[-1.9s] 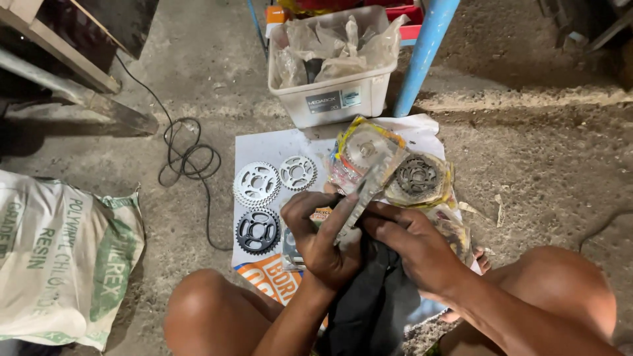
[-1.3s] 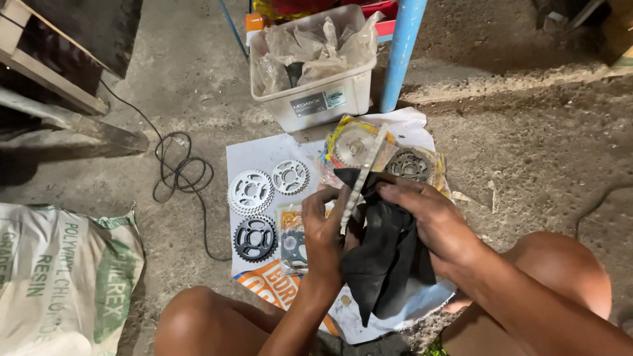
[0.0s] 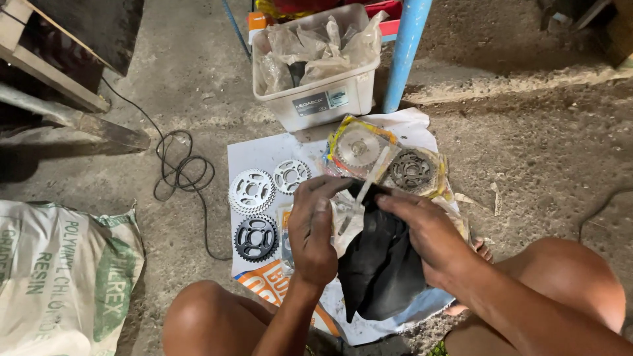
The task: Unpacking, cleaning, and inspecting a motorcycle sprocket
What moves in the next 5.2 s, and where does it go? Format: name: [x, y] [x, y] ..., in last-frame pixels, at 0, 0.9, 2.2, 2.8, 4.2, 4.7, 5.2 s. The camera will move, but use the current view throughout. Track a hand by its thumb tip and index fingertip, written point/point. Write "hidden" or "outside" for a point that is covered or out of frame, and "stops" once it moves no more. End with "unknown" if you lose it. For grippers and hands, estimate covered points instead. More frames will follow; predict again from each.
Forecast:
large silver motorcycle sprocket: [364, 190] [376, 182] [369, 194] [364, 213] [355, 215] [370, 192] [354, 220]
black cleaning cloth: [381, 255] [393, 239] [394, 243] [393, 279] [384, 269] [394, 241] [382, 268]
left hand: [323, 199]/[353, 179] [322, 192]/[358, 181] [321, 195]/[359, 179] [314, 173]/[350, 180] [327, 195]/[358, 191] [342, 198]/[361, 202] [341, 188]/[359, 176]
right hand: [383, 202]/[374, 198] [397, 192]/[387, 188] [395, 190]/[387, 192] [370, 233]/[369, 229] [377, 227]/[363, 218] [387, 194]/[376, 187] [370, 237]/[353, 218]

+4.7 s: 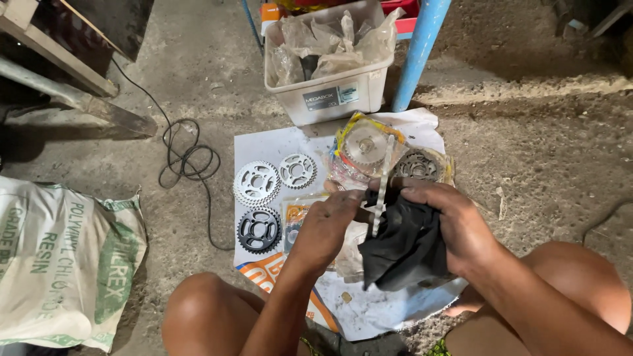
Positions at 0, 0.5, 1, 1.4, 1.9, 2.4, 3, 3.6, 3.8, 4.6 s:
large silver motorcycle sprocket: [382, 188] [363, 215] [343, 202] [346, 208] [366, 214] [368, 215] [355, 210] [361, 213] [369, 218] [378, 221]
black cleaning cloth: [404, 237] [388, 264] [379, 228] [364, 265] [348, 229] [349, 243] [343, 237] [462, 172] [431, 156] [402, 186]
left hand: [353, 193]/[371, 198] [353, 181]/[370, 172] [309, 183]/[334, 171] [322, 193]/[343, 175] [326, 188]/[355, 187] [331, 187]/[360, 190] [315, 185]/[351, 181] [312, 180]/[351, 174] [323, 183]/[356, 179] [323, 175]/[373, 181]
right hand: [400, 190]/[388, 183] [378, 233]/[362, 213] [375, 211]/[385, 171] [359, 238]/[348, 218] [356, 236]/[344, 205] [362, 244]/[343, 216] [364, 236]/[343, 216] [496, 128]/[496, 141] [444, 157]/[439, 154] [403, 178]/[398, 175]

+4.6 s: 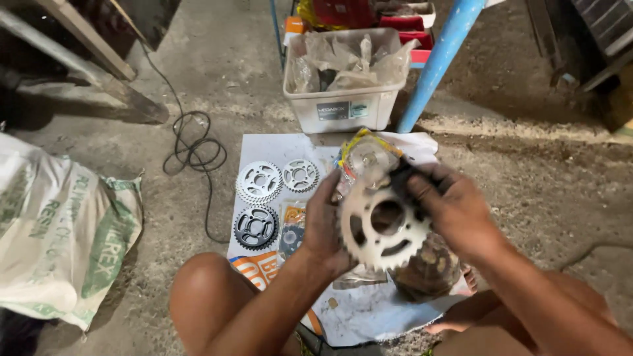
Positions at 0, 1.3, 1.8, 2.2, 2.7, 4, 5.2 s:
large silver motorcycle sprocket: [384, 218] [367, 187] [365, 189] [364, 206] [353, 179] [376, 209] [368, 194]
black cleaning cloth: [408, 188] [406, 209] [403, 189] [400, 222] [399, 226] [408, 177] [413, 213]
left hand: [339, 170]/[383, 180] [348, 134]/[350, 184] [363, 138]/[356, 191] [370, 162]/[357, 210] [342, 129]/[339, 176] [371, 153]/[370, 191] [342, 138]/[353, 165]
right hand: [411, 181]/[406, 179] [410, 160]/[400, 184] [398, 157]/[393, 162] [384, 165]/[382, 157] [404, 171]/[403, 192] [407, 182]/[391, 163] [423, 155]/[412, 177]

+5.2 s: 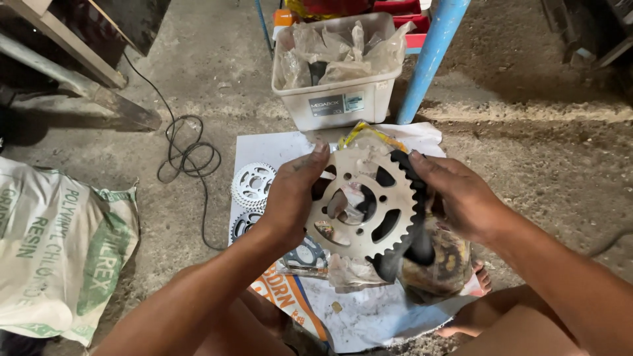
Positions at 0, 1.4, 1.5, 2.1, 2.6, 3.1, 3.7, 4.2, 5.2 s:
large silver motorcycle sprocket: [356, 203] [372, 213] [373, 212] [371, 212] [379, 219] [378, 227] [371, 221] [379, 227] [387, 224]
black cleaning cloth: [408, 222] [416, 182] [417, 183] [418, 185] [425, 191] [426, 197] [427, 209] [400, 232] [412, 223]
left hand: [322, 143]/[339, 172] [332, 157]/[351, 186] [331, 156]/[352, 185] [336, 157]/[352, 193] [352, 168]/[357, 200] [360, 173]/[354, 209] [336, 167]/[349, 186] [346, 191]/[367, 206] [361, 211]/[376, 220]
right hand: [417, 156]/[406, 182] [429, 149]/[396, 161] [429, 148]/[397, 162] [429, 151]/[394, 159] [432, 148]/[398, 168] [431, 150]/[386, 175] [409, 175]/[382, 175] [417, 195]/[397, 199] [430, 198]/[395, 194]

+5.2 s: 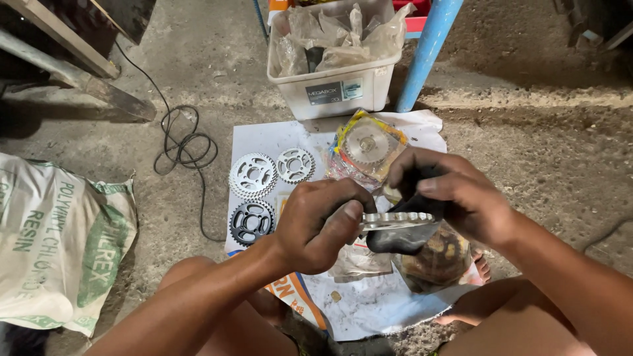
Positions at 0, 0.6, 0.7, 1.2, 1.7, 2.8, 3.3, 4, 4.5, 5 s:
large silver motorcycle sprocket: [381, 220] [375, 219] [374, 200] [371, 179] [367, 181] [364, 184] [355, 181] [365, 183] [381, 170] [378, 151]
black cleaning cloth: [408, 218] [429, 247] [420, 257] [432, 209] [405, 239] [429, 219] [421, 209] [402, 218] [421, 203] [413, 215]
left hand: [354, 206]/[370, 215] [378, 270]/[370, 228] [384, 264]/[383, 210] [309, 147]/[341, 156] [352, 171]/[351, 164] [364, 186]/[360, 185] [330, 146]/[334, 151] [341, 170]/[353, 169] [353, 171]/[368, 157] [353, 171]/[362, 182]
right hand: [427, 192]/[391, 187] [401, 188]/[399, 204] [413, 176]/[400, 185] [423, 159]/[406, 166] [414, 160]/[395, 169] [453, 179]/[423, 152] [433, 161]/[413, 145] [423, 179]/[402, 159] [421, 148]/[414, 130] [420, 139]/[414, 122]

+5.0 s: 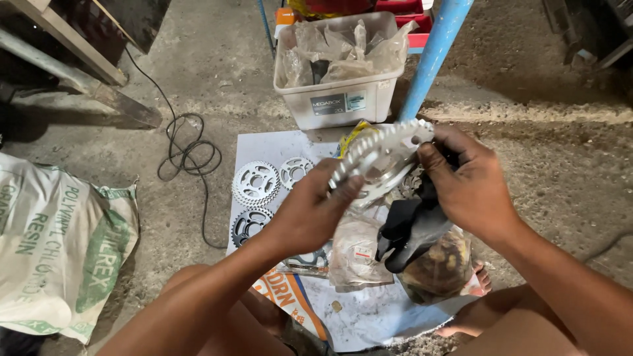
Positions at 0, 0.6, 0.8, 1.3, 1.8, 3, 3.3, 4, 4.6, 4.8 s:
large silver motorcycle sprocket: [382, 163] [358, 190] [358, 180] [367, 182] [359, 177] [381, 199] [374, 200] [377, 203] [376, 212] [376, 223]
black cleaning cloth: [415, 225] [396, 232] [384, 225] [379, 226] [339, 257] [396, 241] [398, 235] [399, 237] [415, 262] [414, 252]
left hand: [359, 182]/[366, 192] [357, 195]/[366, 157] [374, 197]/[366, 162] [377, 204]/[373, 167] [369, 198]/[366, 172] [359, 220]/[383, 185] [362, 217]/[375, 185] [361, 222]/[378, 188] [365, 226]/[369, 219] [370, 232]/[371, 227]
right hand: [422, 152]/[417, 136] [419, 187]/[412, 164] [408, 186]/[404, 175] [395, 193]/[391, 183] [381, 213]/[369, 186] [400, 206]/[397, 194] [394, 212]/[383, 186] [394, 216]/[386, 189] [403, 216]/[395, 201] [418, 206]/[405, 201]

